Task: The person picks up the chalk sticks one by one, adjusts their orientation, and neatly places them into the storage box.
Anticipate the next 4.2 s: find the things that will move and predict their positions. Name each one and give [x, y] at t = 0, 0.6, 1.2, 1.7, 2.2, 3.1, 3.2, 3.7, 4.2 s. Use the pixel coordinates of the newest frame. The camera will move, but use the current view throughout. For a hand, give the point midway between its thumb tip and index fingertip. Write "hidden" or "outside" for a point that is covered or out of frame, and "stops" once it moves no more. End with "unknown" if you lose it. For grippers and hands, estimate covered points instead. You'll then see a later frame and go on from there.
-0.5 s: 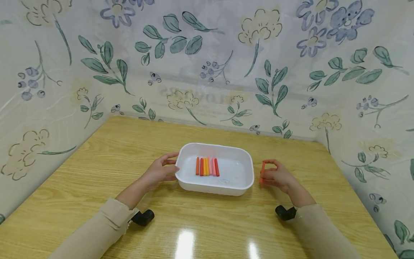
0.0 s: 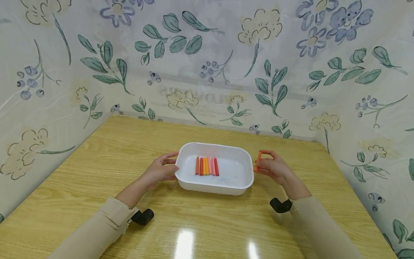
orange chalk stick: [257, 161] [243, 150] [227, 149] [220, 159] [220, 167] stops
right hand: [247, 156] [233, 145] [216, 146] [208, 160] [208, 169] [210, 153] [211, 150] [220, 143] [232, 147]

